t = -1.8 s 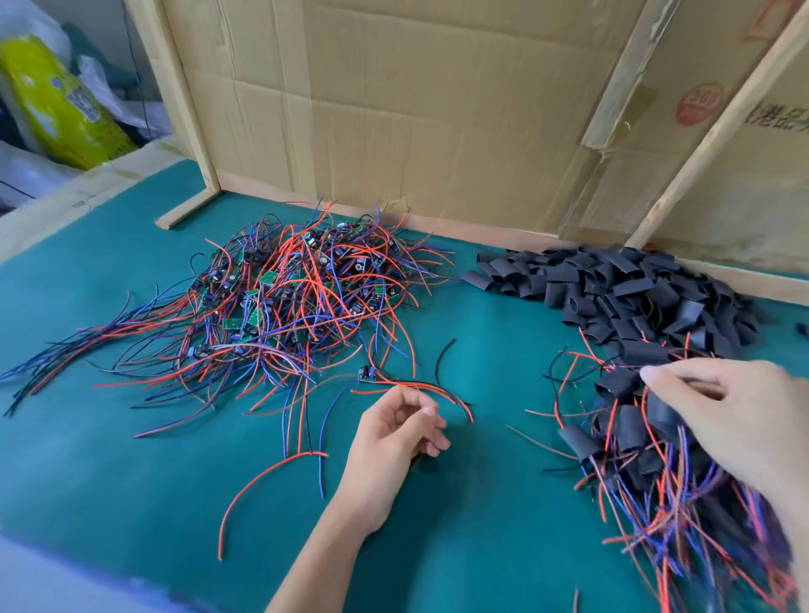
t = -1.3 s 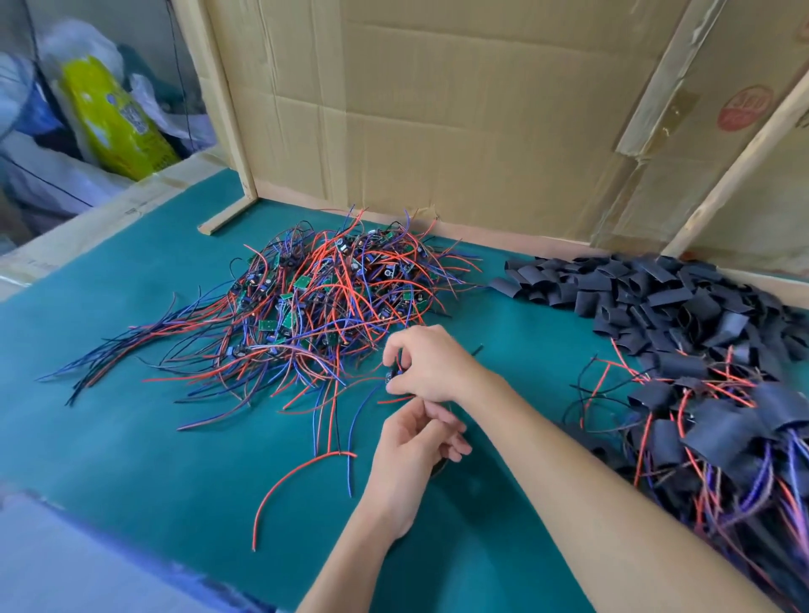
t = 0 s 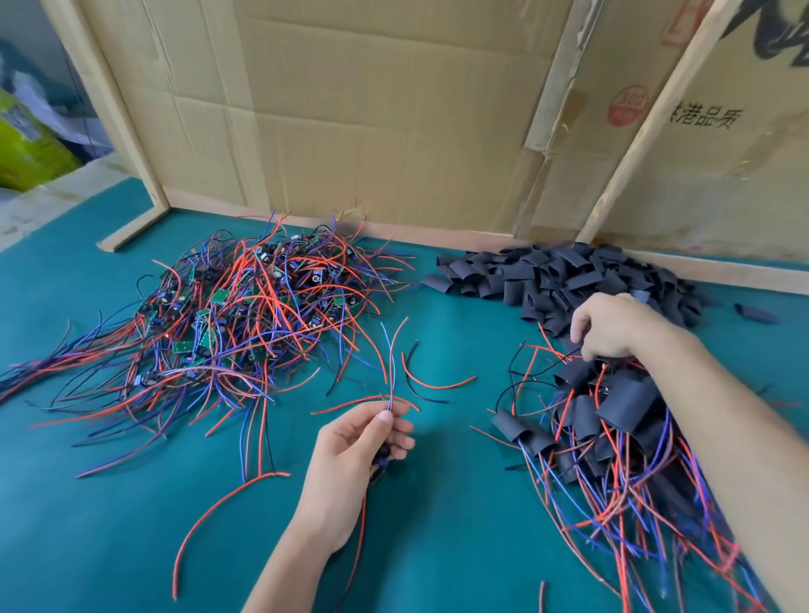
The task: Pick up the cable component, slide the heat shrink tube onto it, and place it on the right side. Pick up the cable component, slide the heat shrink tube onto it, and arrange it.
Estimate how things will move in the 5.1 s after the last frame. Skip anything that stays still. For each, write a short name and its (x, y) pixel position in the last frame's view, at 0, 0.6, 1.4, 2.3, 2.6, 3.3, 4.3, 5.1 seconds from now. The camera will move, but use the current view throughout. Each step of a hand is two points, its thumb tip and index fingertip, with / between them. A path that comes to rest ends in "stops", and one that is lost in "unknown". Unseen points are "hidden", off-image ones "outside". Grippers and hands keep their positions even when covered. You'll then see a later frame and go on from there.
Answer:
small circuit board with red, blue and black wires: (382, 458) (382, 456) (382, 457) (387, 450) (390, 452) (387, 454) (390, 442) (408, 419)
black heat shrink tube: hidden hidden (477, 330) (478, 351) (473, 351) (466, 354) (401, 407) (416, 407)
left hand: (385, 415)/(411, 413) (386, 416)/(411, 408) (385, 416)/(409, 409) (390, 428)/(415, 406) (391, 436)/(423, 414) (394, 436)/(423, 416) (395, 429)/(403, 390) (400, 425)/(398, 427)
right hand: (586, 363)/(576, 349) (544, 338)/(548, 322) (492, 320)/(485, 321) (484, 351)/(486, 342) (481, 345)/(482, 340) (478, 356)/(473, 340) (401, 406)/(406, 391) (414, 393)/(421, 393)

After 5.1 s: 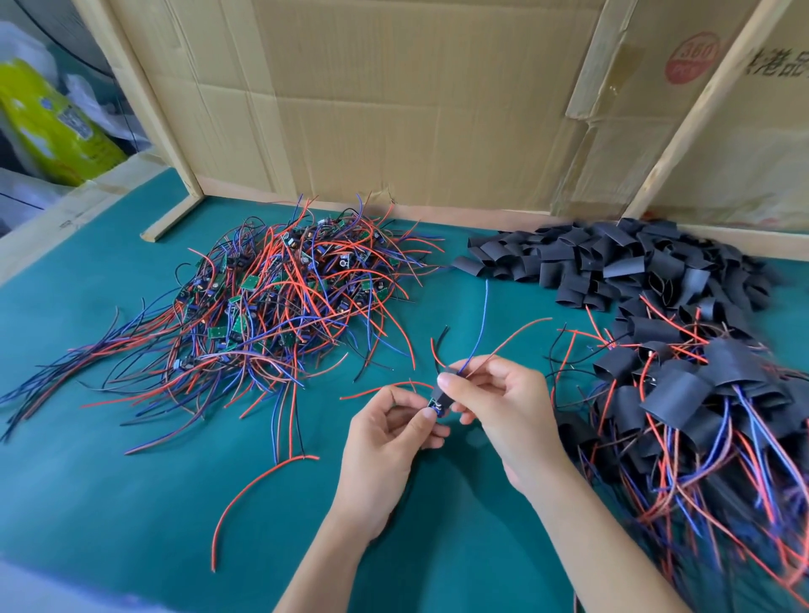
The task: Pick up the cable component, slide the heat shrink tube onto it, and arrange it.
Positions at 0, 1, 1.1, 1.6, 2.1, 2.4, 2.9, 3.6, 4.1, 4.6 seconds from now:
small circuit board with red, blue and black wires: (436, 407) (451, 387) (498, 363) hidden hidden hidden hidden hidden hidden hidden
black heat shrink tube: (445, 394) (455, 378) (500, 355) hidden hidden hidden hidden hidden hidden hidden
small circuit board with red, blue and black wires: hidden hidden hidden hidden hidden (384, 301) (425, 389) (438, 394) (437, 416) (436, 439)
black heat shrink tube: hidden hidden hidden hidden hidden hidden hidden hidden (475, 334) (439, 390)
left hand: (428, 412)/(427, 414) (446, 395)/(444, 431) (448, 394)/(447, 424) (422, 414)/(433, 412) (416, 421)/(430, 412) (413, 405)/(421, 391) (421, 396)/(432, 395) (426, 422)/(448, 412) (430, 409)/(421, 412) (442, 426)/(430, 419)
right hand: (443, 380)/(450, 380) (441, 370)/(459, 383) (486, 350)/(505, 362) (485, 334)/(477, 323) (401, 315)/(390, 311) (421, 317)/(415, 323) (414, 459)/(410, 470) (569, 306)/(563, 302) (483, 342)/(477, 325) (443, 413)/(433, 386)

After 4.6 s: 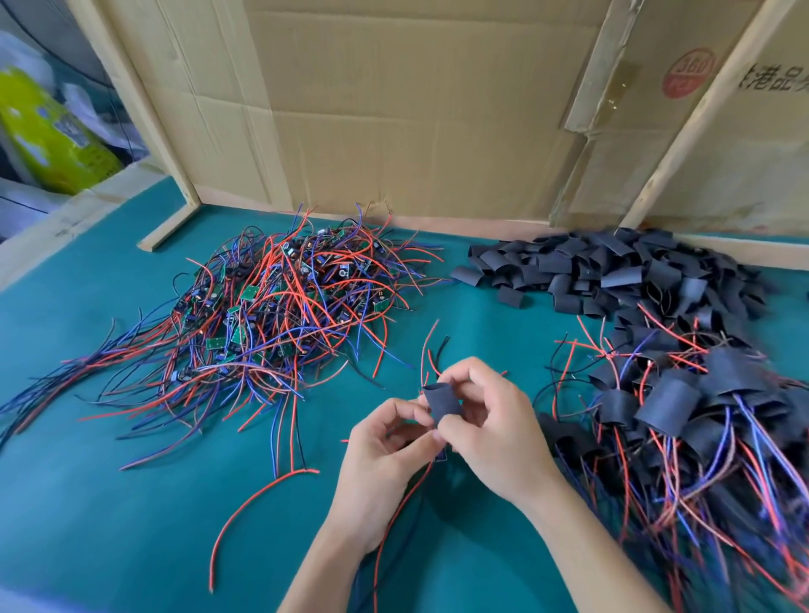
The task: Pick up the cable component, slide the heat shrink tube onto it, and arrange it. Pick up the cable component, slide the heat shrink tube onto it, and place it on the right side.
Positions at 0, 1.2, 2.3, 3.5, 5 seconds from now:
small circuit board with red, blue and black wires: (439, 451) (436, 469) (435, 473) (442, 465) (455, 433)
black heat shrink tube: (441, 402) (521, 356) (530, 353) (462, 402) (462, 420)
left hand: (445, 438)/(432, 430) (452, 457)/(456, 446) (449, 457)/(452, 450) (450, 445)/(440, 427) (449, 438)/(449, 427)
right hand: (446, 425)/(435, 397) (527, 362)/(539, 376) (544, 341)/(553, 355) (461, 369)/(471, 384) (441, 375)/(459, 406)

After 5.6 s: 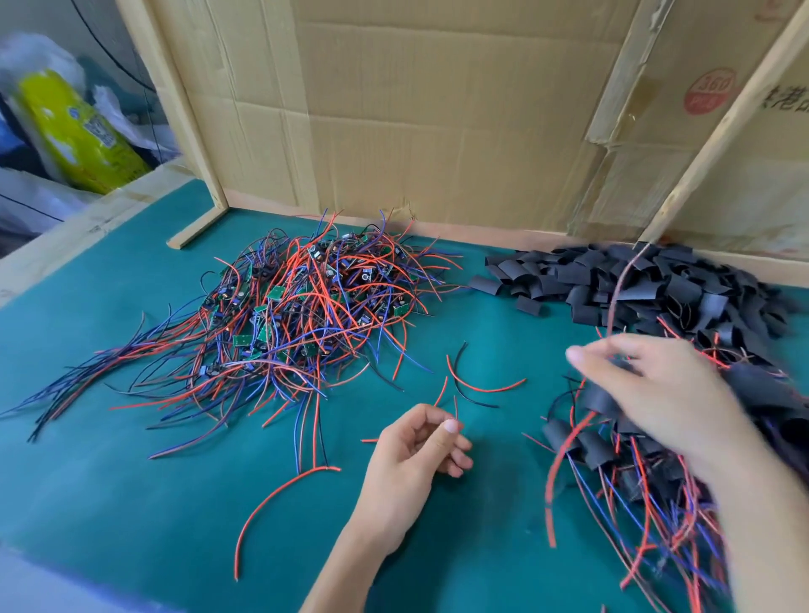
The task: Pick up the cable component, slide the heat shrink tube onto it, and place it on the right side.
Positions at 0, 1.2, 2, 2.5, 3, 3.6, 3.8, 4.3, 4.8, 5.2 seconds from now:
small circuit board with red, blue and black wires: (600, 397) hidden hidden hidden hidden (605, 413) stops
black heat shrink tube: (600, 394) hidden hidden hidden hidden (605, 413) stops
small circuit board with red, blue and black wires: hidden (415, 335) (508, 298) (442, 435) (442, 445) stops
black heat shrink tube: (528, 306) (528, 306) (528, 306) (528, 306) (524, 306) (520, 305) (518, 305) (481, 303) (489, 303) (478, 306)
left hand: (454, 421)/(456, 435) (437, 436)/(449, 432) (427, 413)/(450, 404) (441, 417)/(459, 414) (439, 426)/(462, 430) stops
right hand: (578, 351)/(574, 352) (443, 324)/(437, 327) (507, 318)/(503, 292) (471, 412)/(454, 410) (517, 312)/(528, 308) (511, 317)/(525, 313) (524, 315)/(525, 310) (484, 296)/(489, 295) (496, 294)/(503, 299) (484, 295)/(493, 298)

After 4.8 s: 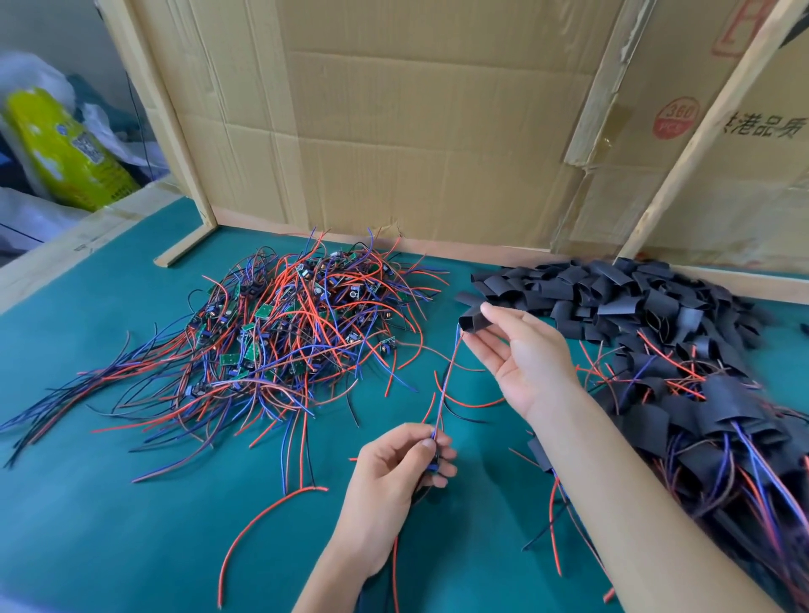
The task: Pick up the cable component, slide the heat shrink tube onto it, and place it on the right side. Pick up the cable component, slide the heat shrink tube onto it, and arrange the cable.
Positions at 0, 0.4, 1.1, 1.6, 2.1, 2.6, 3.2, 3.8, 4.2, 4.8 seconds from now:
small circuit board with red, blue and black wires: (431, 465) (431, 465) (438, 444) (441, 437) (436, 430) (424, 425) (663, 401) (632, 429) stops
black heat shrink tube: (474, 320) (463, 323) (444, 414) (453, 414) (438, 422) (424, 420) (663, 400) (632, 429) stops
small circuit board with red, blue and black wires: (386, 345) (386, 345) (386, 345) (386, 345) (386, 345) (386, 345) (386, 345) (385, 346) (478, 296) (421, 464)
left hand: (428, 444)/(451, 449) (426, 444)/(449, 451) (445, 459)/(439, 426) (441, 449)/(434, 442) (429, 440)/(427, 436) (418, 435)/(422, 437) (427, 434)/(433, 448) (429, 453)/(432, 444) (428, 452)/(430, 441) (422, 425)/(445, 432)
right hand: (481, 311)/(488, 316) (469, 312)/(478, 315) (445, 399)/(470, 353) (452, 397)/(480, 364) (427, 411)/(439, 402) (418, 418)/(435, 410) (642, 393)/(652, 379) (393, 353)/(378, 339) (466, 308)/(476, 303) (477, 361)/(481, 369)

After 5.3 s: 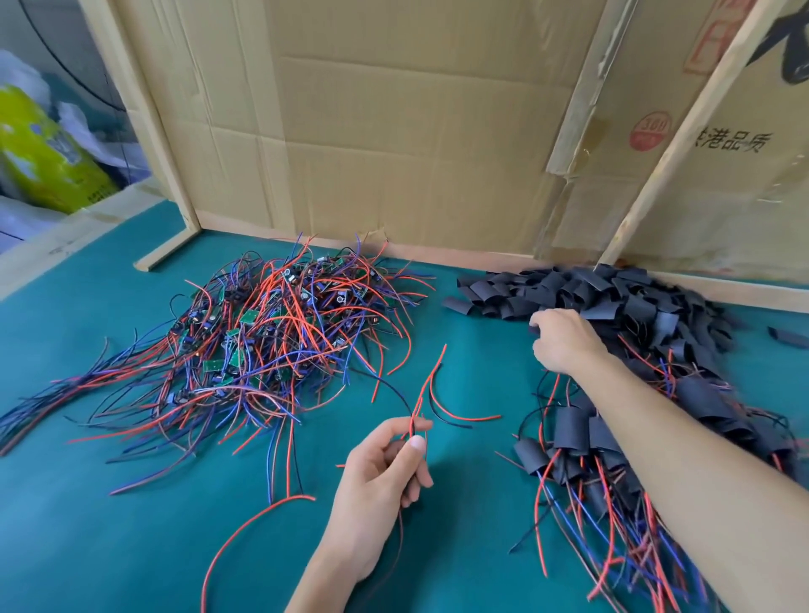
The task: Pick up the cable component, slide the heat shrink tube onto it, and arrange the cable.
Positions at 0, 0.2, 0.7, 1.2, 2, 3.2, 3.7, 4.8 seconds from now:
small circuit board with red, blue and black wires: (404, 474) (402, 475) (413, 495) (428, 512) (417, 500) (415, 516) (416, 492) (423, 439)
black heat shrink tube: hidden (514, 325) (448, 386) (445, 416) (479, 377) (458, 396) (426, 435) (433, 417)
left hand: (420, 441)/(433, 432) (416, 431)/(431, 432) (419, 442)/(433, 407) (432, 444)/(451, 446) (429, 440)/(451, 426) (438, 460)/(459, 440) (434, 454)/(426, 425) (422, 455)/(437, 442)
right hand: (551, 340)/(538, 331) (517, 331)/(509, 329) (444, 377)/(463, 375) (438, 409)/(444, 397) (487, 365)/(501, 362) (446, 386)/(465, 367) (420, 420)/(434, 383) (431, 399)/(452, 379)

